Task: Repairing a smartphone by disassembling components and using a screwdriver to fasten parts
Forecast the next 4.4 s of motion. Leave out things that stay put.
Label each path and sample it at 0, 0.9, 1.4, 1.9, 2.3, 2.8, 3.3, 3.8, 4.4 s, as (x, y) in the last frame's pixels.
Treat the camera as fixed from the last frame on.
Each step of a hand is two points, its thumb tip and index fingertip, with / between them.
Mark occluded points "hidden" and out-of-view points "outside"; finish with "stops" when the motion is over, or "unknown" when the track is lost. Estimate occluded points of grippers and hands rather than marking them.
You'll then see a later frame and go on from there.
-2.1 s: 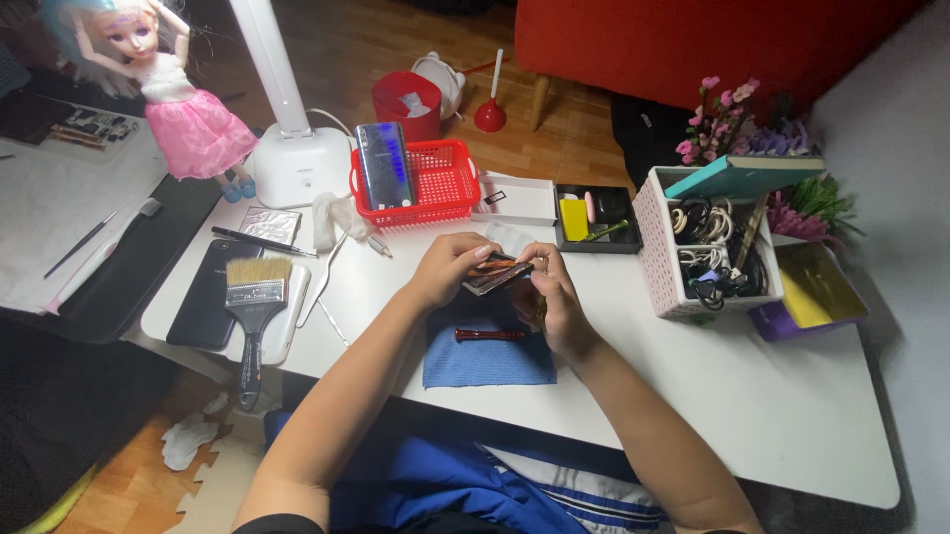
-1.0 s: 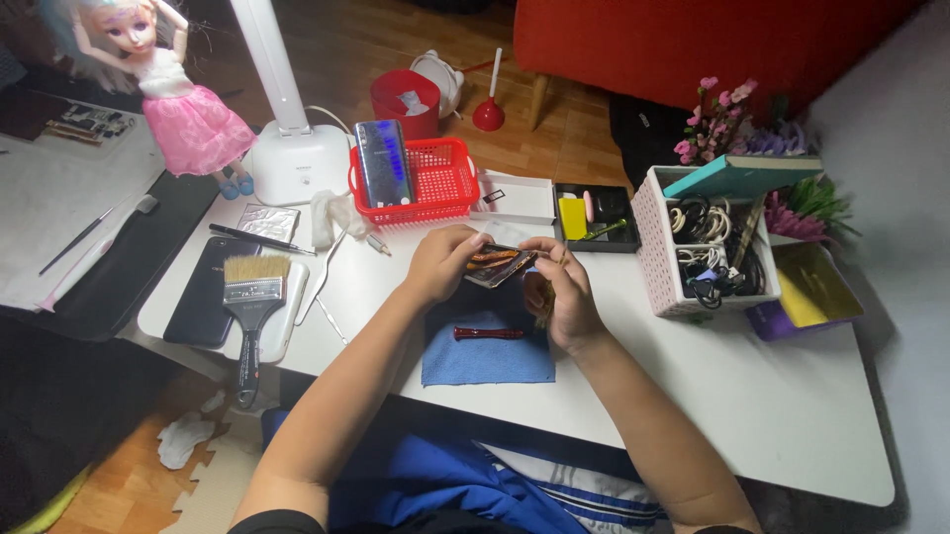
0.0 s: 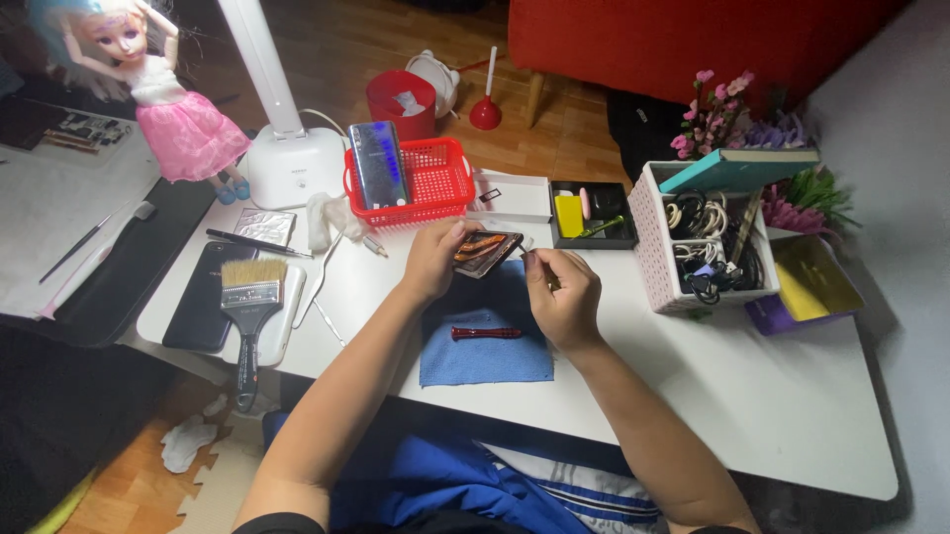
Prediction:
opened smartphone frame with orange flex cables: (484, 252) (483, 252) (482, 249) (478, 251) (475, 259) (483, 271) (500, 271) (505, 281) (496, 304)
yellow-handled screwdriver: (540, 268) (568, 246) (530, 255) (527, 257) (527, 266) hidden hidden hidden hidden
left hand: (462, 228)/(487, 229) (458, 225)/(479, 224) (455, 224)/(477, 224) (456, 230)/(467, 217) (471, 253)/(460, 224) (482, 258)/(480, 239) (493, 264)/(493, 244) (504, 286)/(511, 250) (496, 308)/(495, 250)
right hand: (533, 254)/(528, 262) (571, 245)/(554, 252) (530, 253)/(520, 275) (528, 257)/(524, 285) (531, 266)/(527, 287) (533, 273)/(548, 298) (536, 251)/(544, 291) (530, 255)/(543, 292) (520, 284)/(538, 318)

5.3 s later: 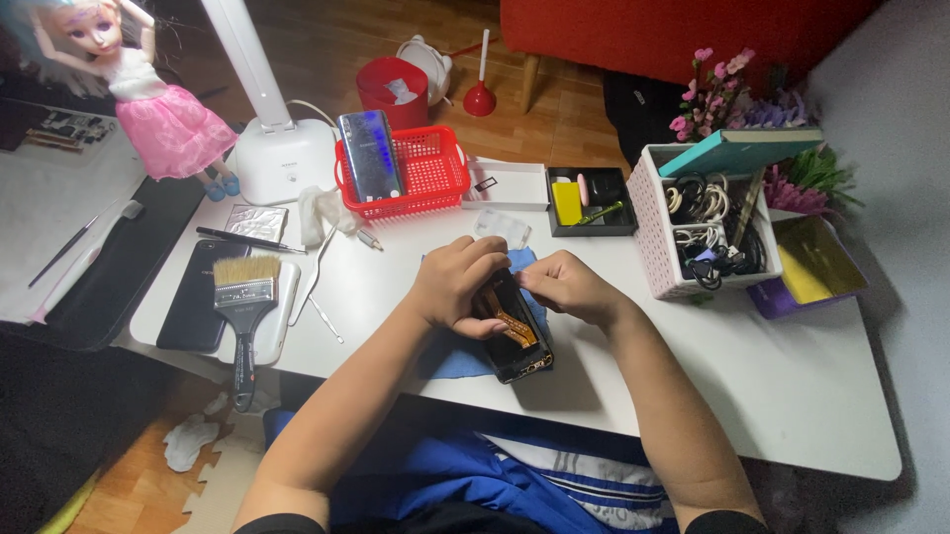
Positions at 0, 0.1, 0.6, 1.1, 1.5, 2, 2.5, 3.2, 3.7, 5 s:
opened smartphone frame with orange flex cables: (508, 323) (506, 326) (505, 314) (493, 295) (490, 272) (489, 263) (485, 262) (486, 262) (484, 258) (506, 271)
left hand: (511, 328)/(507, 265) (509, 328)/(510, 270) (501, 306)/(505, 262) (489, 276)/(492, 251) (484, 243)/(487, 240) (474, 226)/(496, 242) (477, 229)/(496, 242) (473, 226)/(491, 244) (470, 220)/(490, 241) (513, 303)/(515, 234)
right hand: (518, 276)/(544, 303) (521, 283)/(551, 303) (522, 289)/(556, 303) (521, 297)/(542, 312) (506, 283)/(498, 277) (512, 260)/(530, 287) (521, 258)/(538, 290) (530, 252)/(534, 302) (532, 248)/(541, 292) (534, 242)/(527, 264)

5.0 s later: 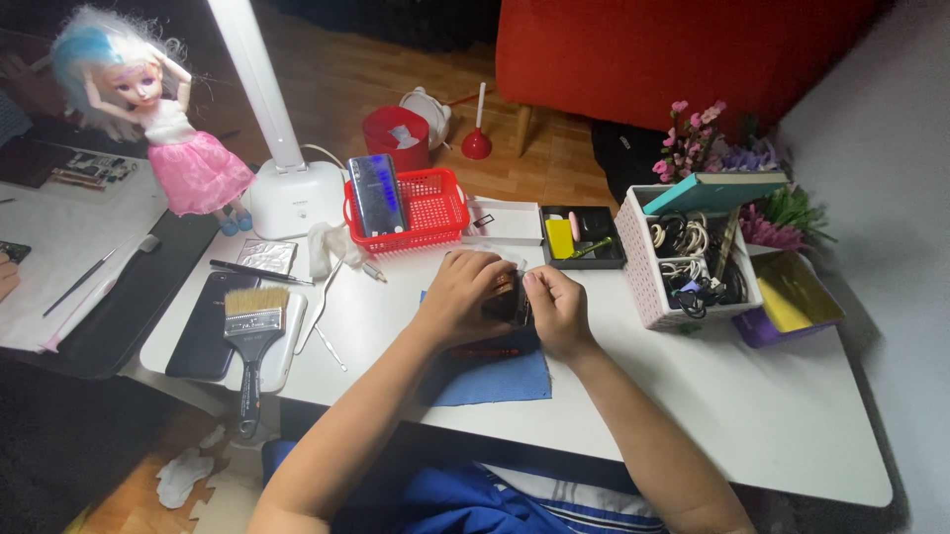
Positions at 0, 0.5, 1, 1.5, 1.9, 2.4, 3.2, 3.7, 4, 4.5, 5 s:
opened smartphone frame with orange flex cables: (505, 300) (504, 296) (512, 306) (512, 290) (514, 298) (514, 303) (515, 305) (524, 315) (524, 318) (522, 329) (501, 330)
yellow-handled screwdriver: hidden hidden (548, 303) (578, 287) (606, 277) (600, 278) (604, 280) (607, 275) (605, 274) (602, 278) (587, 285)
left hand: (511, 331)/(513, 265) (521, 323)/(505, 267) (526, 329)/(516, 278) (528, 314)/(538, 302) (535, 324)/(531, 283) (531, 328)/(518, 280) (530, 330)/(525, 287) (525, 346)/(537, 305) (522, 351)/(538, 309) (524, 353)/(539, 302) (523, 357)/(519, 299)
right hand: (531, 272)/(524, 293) (550, 270)/(529, 273) (569, 259)/(592, 212) (590, 291)/(550, 236) (596, 255)/(550, 242) (568, 275)/(559, 275) (571, 285)/(565, 287) (574, 287)/(571, 295) (578, 288)/(577, 297) (573, 287)/(571, 299) (550, 267)/(527, 296)

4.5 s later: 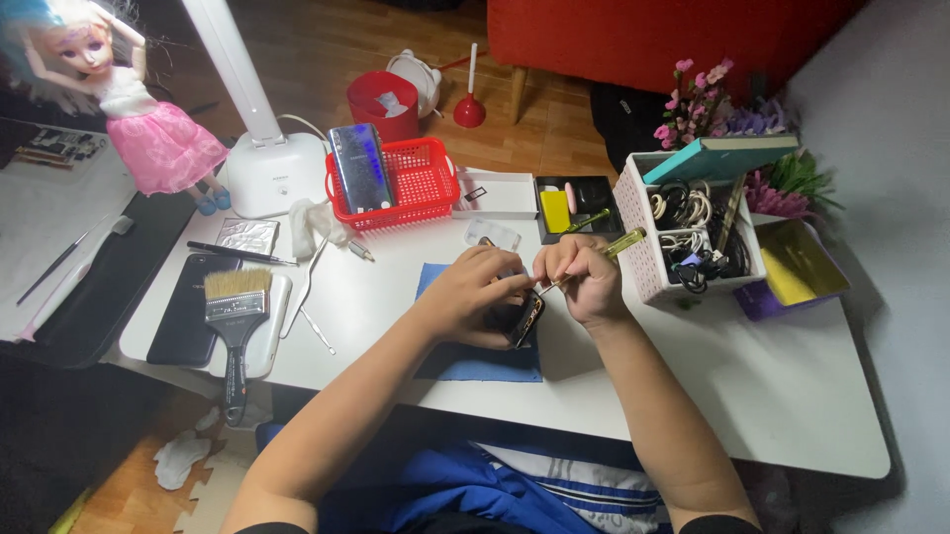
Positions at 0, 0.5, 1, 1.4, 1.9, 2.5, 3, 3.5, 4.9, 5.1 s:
opened smartphone frame with orange flex cables: (515, 310) (493, 312) (499, 315) (505, 317) (511, 322) (508, 322) (517, 312) (503, 293) (496, 306) (496, 309)
yellow-handled screwdriver: (600, 255) (583, 262) (578, 260) (571, 272) (582, 255) (587, 251) (583, 257) (562, 265) (552, 288) (552, 290)
left hand: (518, 335)/(532, 281) (516, 339)/(512, 280) (520, 345)/(511, 279) (527, 354)/(517, 284) (531, 363)/(525, 288) (530, 361)/(517, 287) (535, 354)/(508, 284) (527, 343)/(503, 264) (511, 293)/(497, 269) (511, 296)/(497, 272)
right hand: (569, 265)/(566, 277) (544, 244)/(520, 275) (543, 241)/(520, 272) (531, 245)/(516, 269) (540, 244)/(530, 276) (547, 245)/(542, 285) (545, 238)/(524, 266) (521, 239)/(520, 254) (521, 256)/(504, 276) (521, 256)/(503, 277)

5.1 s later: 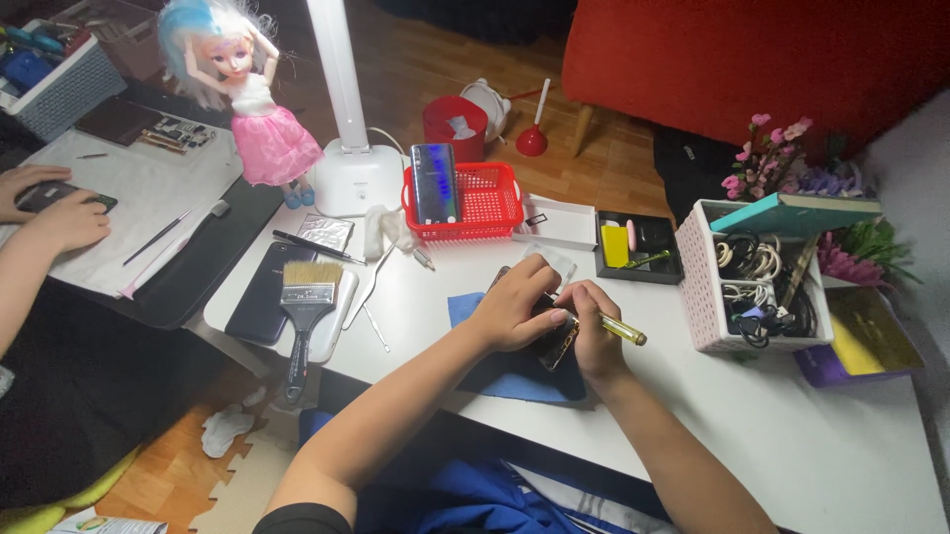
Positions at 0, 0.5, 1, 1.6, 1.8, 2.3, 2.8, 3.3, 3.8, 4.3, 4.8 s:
opened smartphone frame with orange flex cables: (549, 331) (546, 336) (545, 338) (542, 342) (542, 344) (530, 346) (502, 341) (505, 347) (505, 346) (507, 334) (505, 327)
yellow-handled screwdriver: (606, 320) (616, 301) (614, 304) (613, 304) (614, 304) (607, 307) (584, 337) (576, 347) (572, 358) (589, 340) (587, 342)
left hand: (567, 319)/(554, 295) (561, 324)/(550, 303) (552, 321)/(547, 303) (548, 326)/(545, 307) (548, 327)/(545, 309) (533, 289)/(552, 272) (544, 265)/(538, 298) (545, 270)/(526, 301) (543, 266)/(523, 294) (526, 252)/(512, 280) (521, 247)/(509, 273)
right hand: (579, 282)/(558, 300) (583, 283)/(569, 293) (573, 301)/(568, 302) (570, 300)/(567, 302) (570, 303)/(569, 304) (562, 309)/(560, 312) (540, 328)/(525, 340) (532, 338)/(522, 357) (525, 356)/(519, 378) (541, 345)/(538, 366) (543, 340)/(536, 360)

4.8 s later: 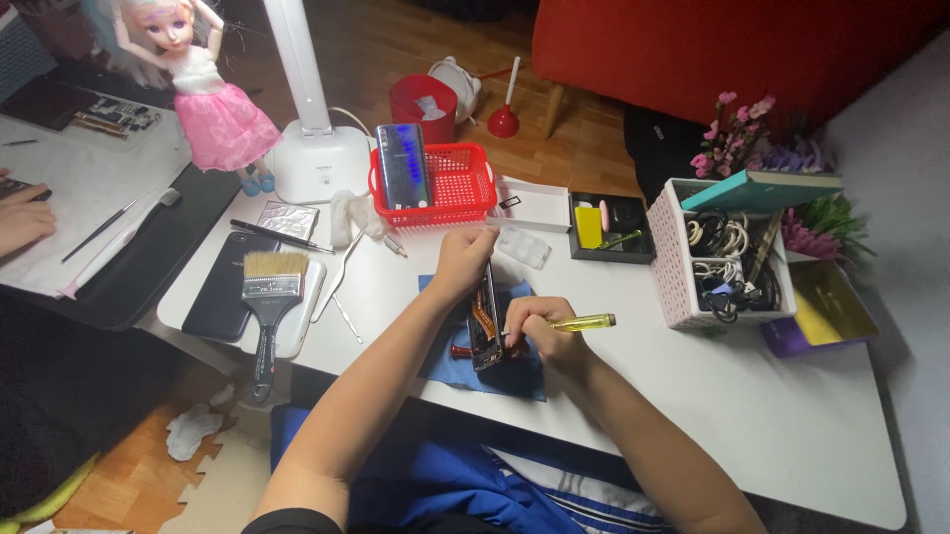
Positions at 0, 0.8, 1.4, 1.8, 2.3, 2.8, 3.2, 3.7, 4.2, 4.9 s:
yellow-handled screwdriver: (564, 325) (555, 320) (555, 327) (556, 318) (559, 318) (558, 325) (554, 346) (557, 328) (549, 355) (557, 325)
right hand: (520, 325)/(514, 345) (505, 315)/(500, 319) (491, 321)/(496, 341) (491, 328)/(505, 349) (494, 335)/(517, 358) (491, 334)/(514, 359) (485, 329)/(505, 365) (490, 328)/(506, 358) (492, 323)/(509, 358) (496, 330)/(514, 354)

